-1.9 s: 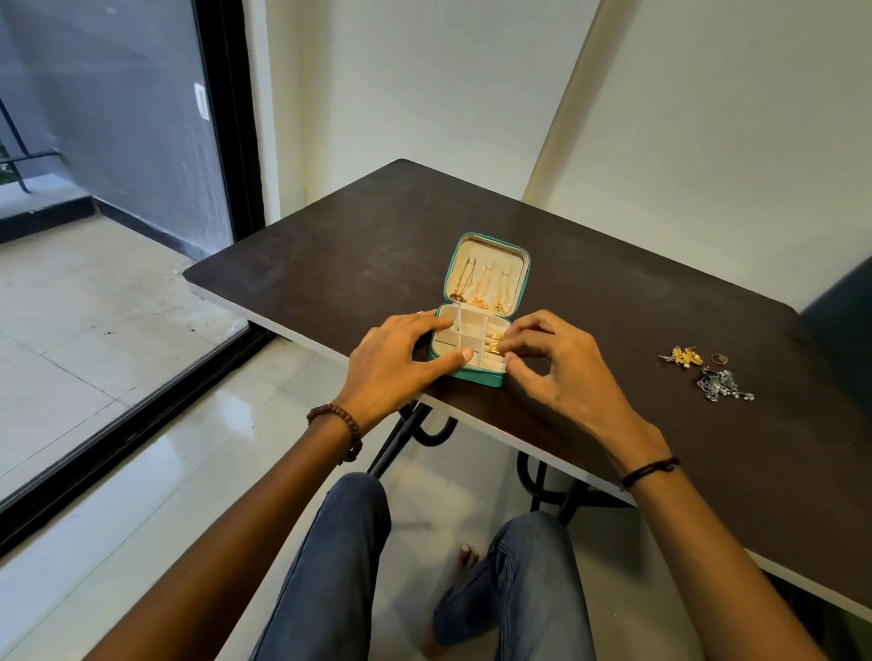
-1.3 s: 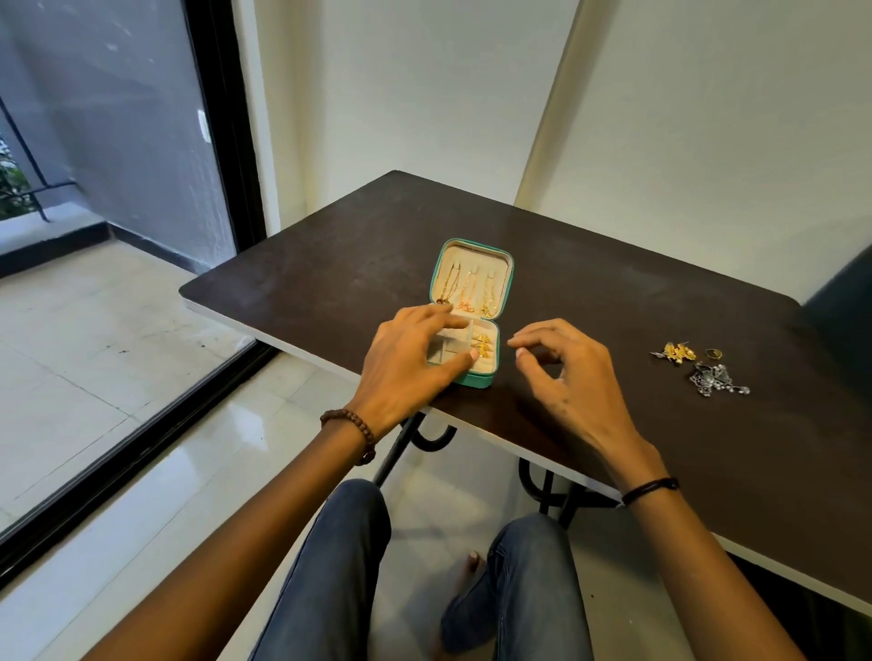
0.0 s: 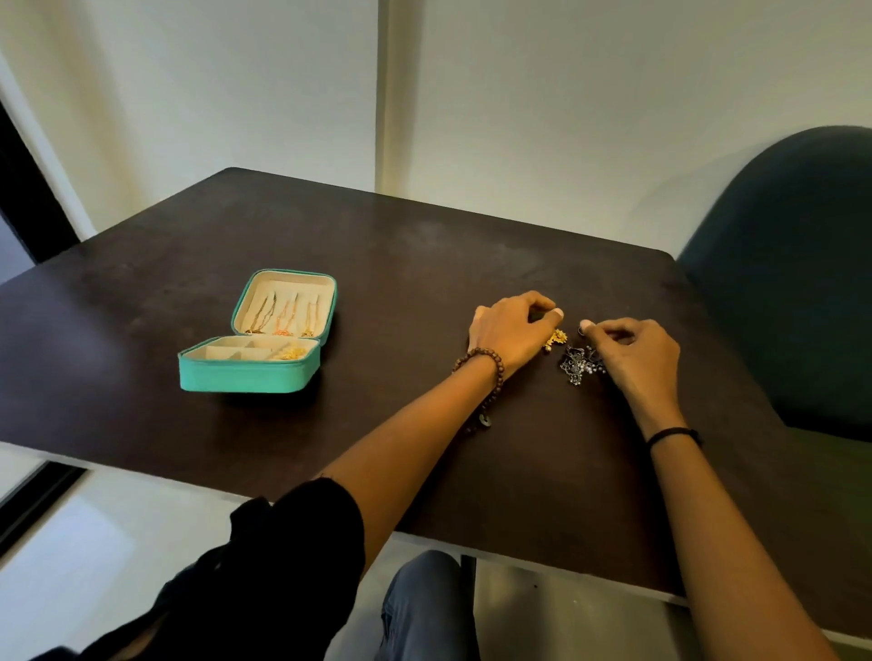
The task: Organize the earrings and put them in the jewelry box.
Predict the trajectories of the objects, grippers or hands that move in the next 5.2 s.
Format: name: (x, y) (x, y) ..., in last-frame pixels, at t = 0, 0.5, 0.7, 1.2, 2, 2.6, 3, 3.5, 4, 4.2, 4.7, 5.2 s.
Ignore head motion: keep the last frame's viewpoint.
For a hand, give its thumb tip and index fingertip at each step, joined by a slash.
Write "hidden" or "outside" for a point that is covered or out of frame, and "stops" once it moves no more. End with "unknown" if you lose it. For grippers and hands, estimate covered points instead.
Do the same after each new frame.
gold ring: (582, 331) (570, 320) (564, 313) (558, 313) (512, 321) (368, 320) (292, 348) (263, 400) (258, 414) (263, 413) (272, 408) (277, 409)
left hand: (560, 305)/(555, 305) (567, 314)/(567, 307) (565, 310)/(564, 303) (560, 315)/(557, 310) (512, 321)/(518, 311) (359, 316)/(368, 296) (253, 319)/(242, 290) (248, 369)/(228, 335) (247, 371)/(221, 334) stops
right hand: (585, 318)/(592, 329) (579, 314)/(577, 308) (569, 313)/(569, 306) (560, 318)/(563, 308) (517, 326)/(521, 318) (370, 325)/(376, 316) (295, 351)/(300, 340) (273, 399)/(277, 386) (265, 414)/(261, 399) (267, 415)/(264, 402) (291, 419)/(268, 402) (301, 411)/(280, 400)

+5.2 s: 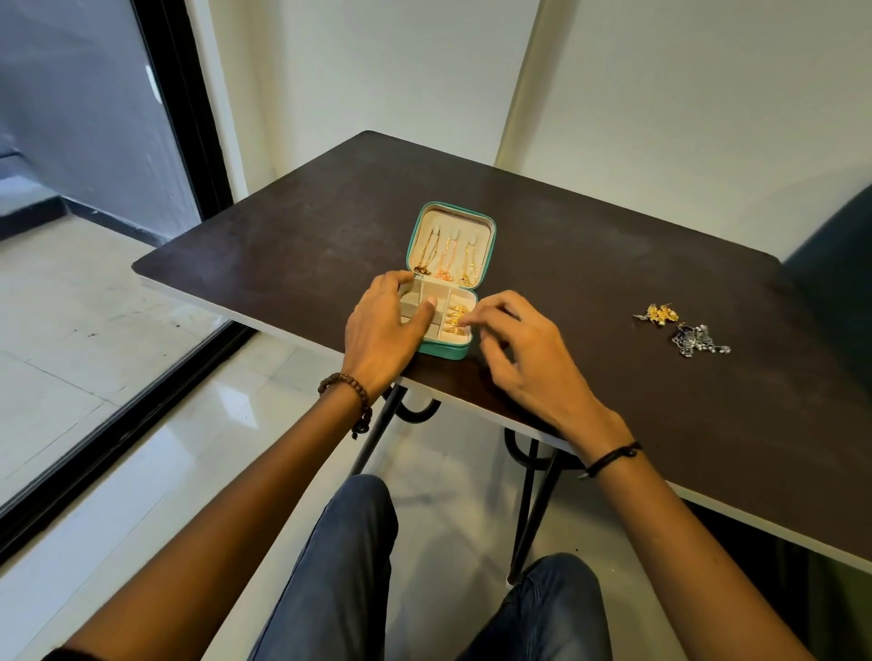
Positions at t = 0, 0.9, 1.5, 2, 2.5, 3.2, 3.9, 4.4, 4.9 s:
gold earring with bead: (655, 313) (655, 313) (662, 316) (663, 309) (669, 299) (657, 294) (625, 290) (581, 288) (569, 273)
gold earring with bead: (669, 315) (669, 315) (670, 313) (689, 310) (690, 299) (669, 300) (639, 307) (598, 308) (576, 279)
left hand: (433, 296)/(410, 269) (645, 324)/(643, 309) (661, 304)/(654, 303) (664, 298)/(664, 292) (670, 286)/(667, 284) (663, 286)/(645, 293) (620, 283)/(620, 289) (582, 267)/(576, 283) (570, 245)/(561, 260)
right hand: (482, 332)/(463, 322) (676, 329)/(676, 313) (678, 309)/(670, 300) (681, 304)/(683, 296) (685, 300)/(693, 290) (664, 303)/(668, 290) (650, 298)/(652, 290) (607, 300)/(607, 295) (586, 269)/(585, 264)

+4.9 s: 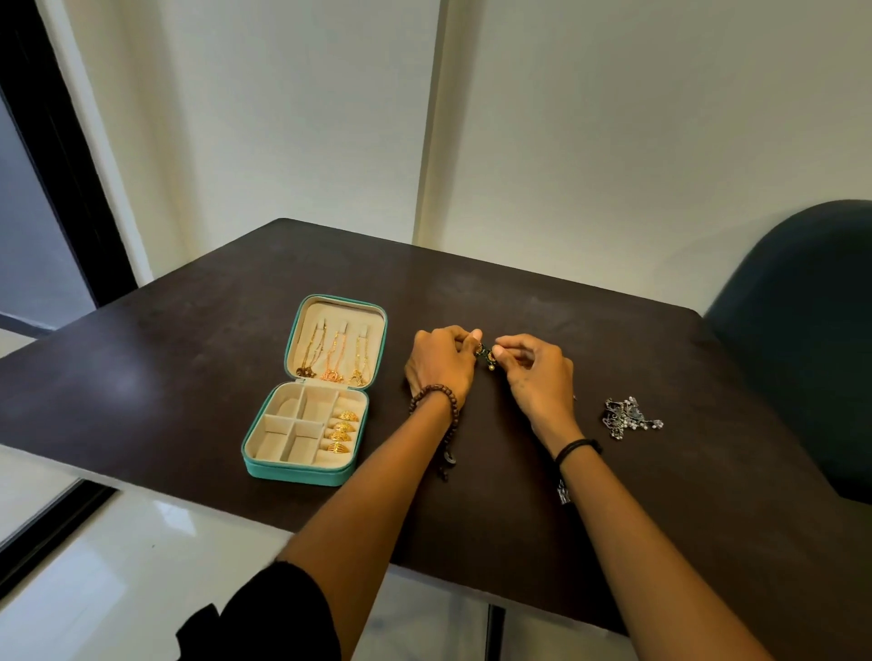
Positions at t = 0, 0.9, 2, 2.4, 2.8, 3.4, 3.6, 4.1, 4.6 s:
triangular earring: hidden hidden hidden (569, 394) hidden hidden hidden (570, 397) (554, 407)
triangular earring: hidden hidden hidden (614, 409) (614, 409) (622, 406) (625, 405) (637, 401) (577, 409)
left hand: (478, 325)/(474, 340) (459, 330)/(461, 332) (577, 391)/(568, 389) (563, 380)/(571, 379) (566, 381)/(577, 382) (568, 379)/(572, 375) (568, 378)/(569, 375) (571, 379)/(577, 375) (553, 394)/(559, 386)
right hand: (498, 348)/(497, 343) (511, 352)/(507, 348) (640, 409)/(644, 401) (691, 413)/(694, 407) (651, 408)/(647, 394) (603, 399)/(600, 401) (631, 390)/(628, 391) (652, 391)/(646, 376) (581, 404)/(586, 387)

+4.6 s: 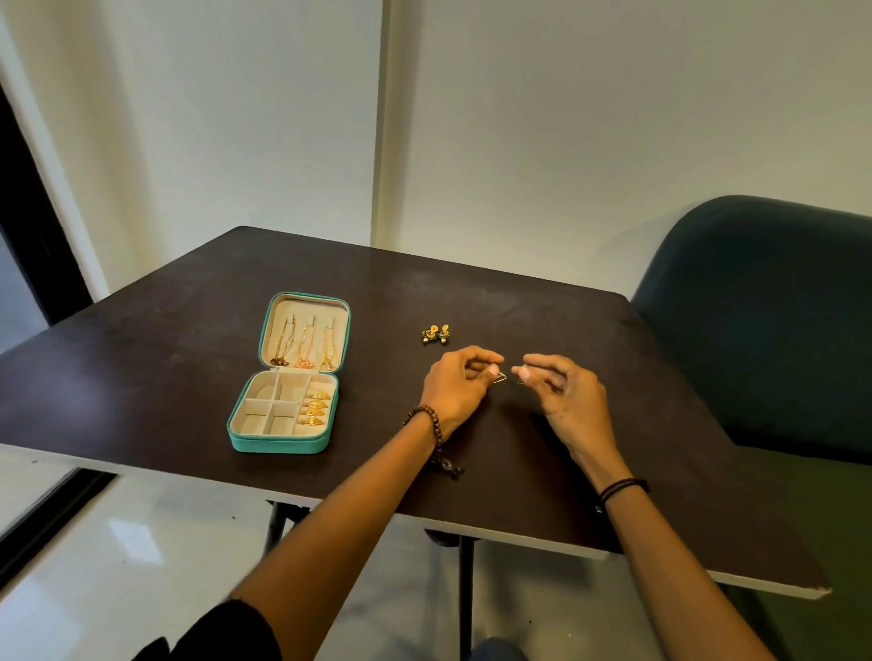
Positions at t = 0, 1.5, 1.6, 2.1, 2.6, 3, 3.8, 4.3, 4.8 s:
triangular earring: (499, 377) (429, 355) stops
triangular earring: (518, 377) (442, 355) stops
silver dangling earring: hidden hidden hidden hidden hidden hidden hidden (555, 389) (529, 384)
bunch of silver earrings: hidden (562, 391) (562, 391) (562, 391) (562, 391) (558, 397) (564, 396) (557, 403) (553, 407)
left hand: (497, 366)/(502, 359) (410, 339)/(414, 336) (409, 343)/(414, 338) (506, 369)/(514, 362) (552, 366)/(556, 365) (554, 373)/(558, 375) (561, 368)/(576, 352) (558, 370)/(561, 362) (540, 351)/(541, 348)
right hand: (520, 372)/(524, 359) (460, 345)/(453, 344) (461, 350)/(455, 348) (529, 359)/(525, 350) (580, 379)/(573, 371) (567, 382)/(564, 377) (577, 365)/(575, 362) (573, 371)/(565, 364) (579, 372)/(574, 369)

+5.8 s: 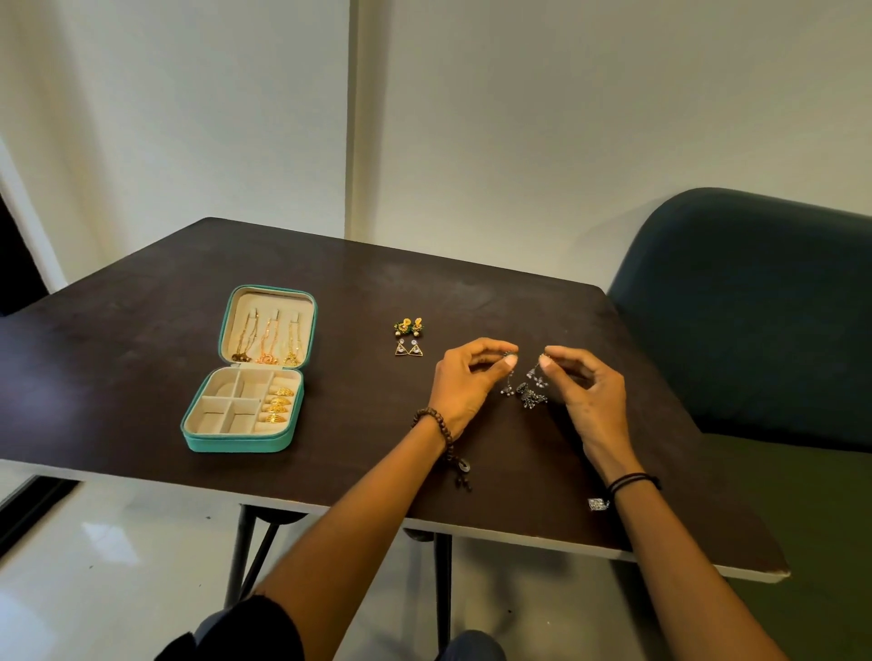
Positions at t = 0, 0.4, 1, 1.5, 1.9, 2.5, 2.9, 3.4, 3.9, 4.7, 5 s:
silver dangling earring: (508, 383) (480, 369) (449, 367) (433, 372) (426, 380) (436, 383) (438, 372) (436, 372) (432, 369) (449, 333) (448, 336)
silver dangling earring: (535, 375) (517, 366) (472, 354) (454, 353) (454, 363) (458, 359) (447, 366) (444, 354) (453, 343) (453, 360) (453, 366)
left hand: (516, 358)/(516, 349) (489, 345)/(490, 334) (457, 337)/(459, 327) (439, 341)/(442, 334) (435, 348)/(438, 343) (441, 350)/(446, 346) (434, 347)/(441, 341) (432, 350)/(439, 347) (441, 339)/(448, 333) (438, 328)/(447, 332) (438, 329)/(443, 332)
right hand: (542, 359)/(545, 350) (519, 351)/(520, 344) (482, 335)/(475, 338) (462, 346)/(457, 332) (462, 348)/(449, 342) (461, 348)/(452, 344) (454, 355)/(440, 352) (451, 358)/(445, 341) (463, 343)/(466, 325) (451, 350)/(468, 320) (456, 345)/(467, 326)

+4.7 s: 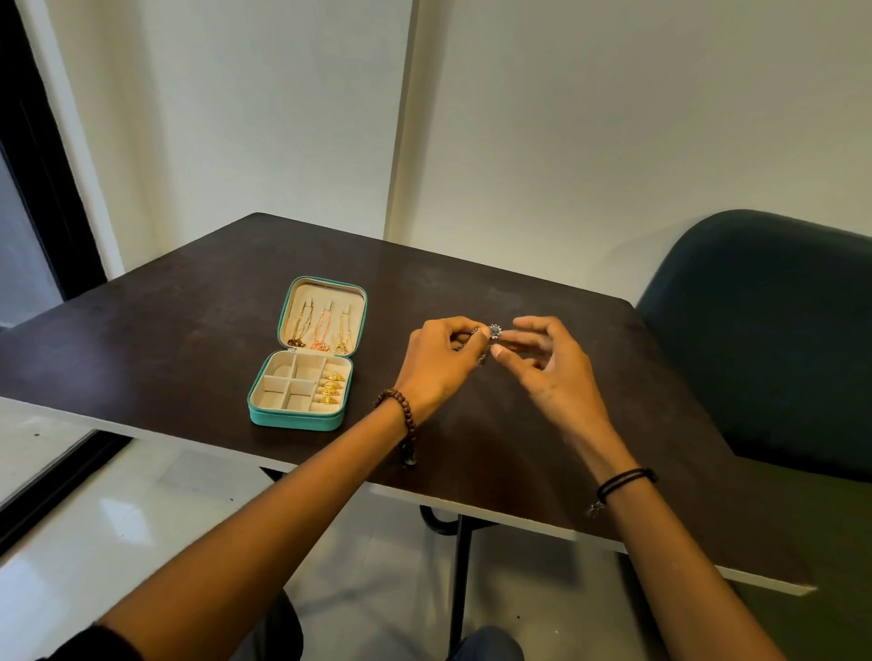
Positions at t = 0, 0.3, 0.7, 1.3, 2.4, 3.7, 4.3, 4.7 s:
silver dangling earring: (493, 333) (493, 335) (490, 338) (484, 346) (454, 362) (442, 383) (442, 380) hidden
silver dangling earring: (497, 357) (497, 363) (489, 362) (497, 358) (474, 357) (459, 380) (458, 379) hidden
left hand: (484, 327)/(491, 331) (484, 328)/(487, 331) (482, 331)/(485, 330) (490, 332)/(494, 326) (465, 336)/(467, 330) (449, 343)/(446, 347) (433, 354)/(438, 352) (468, 351)/(475, 349)
right hand: (495, 348)/(512, 322) (500, 344)/(510, 327) (500, 350)/(506, 335) (505, 335)/(497, 329) (481, 343)/(481, 334) (464, 361)/(461, 359) (475, 361)/(469, 361) (535, 366)/(533, 361)

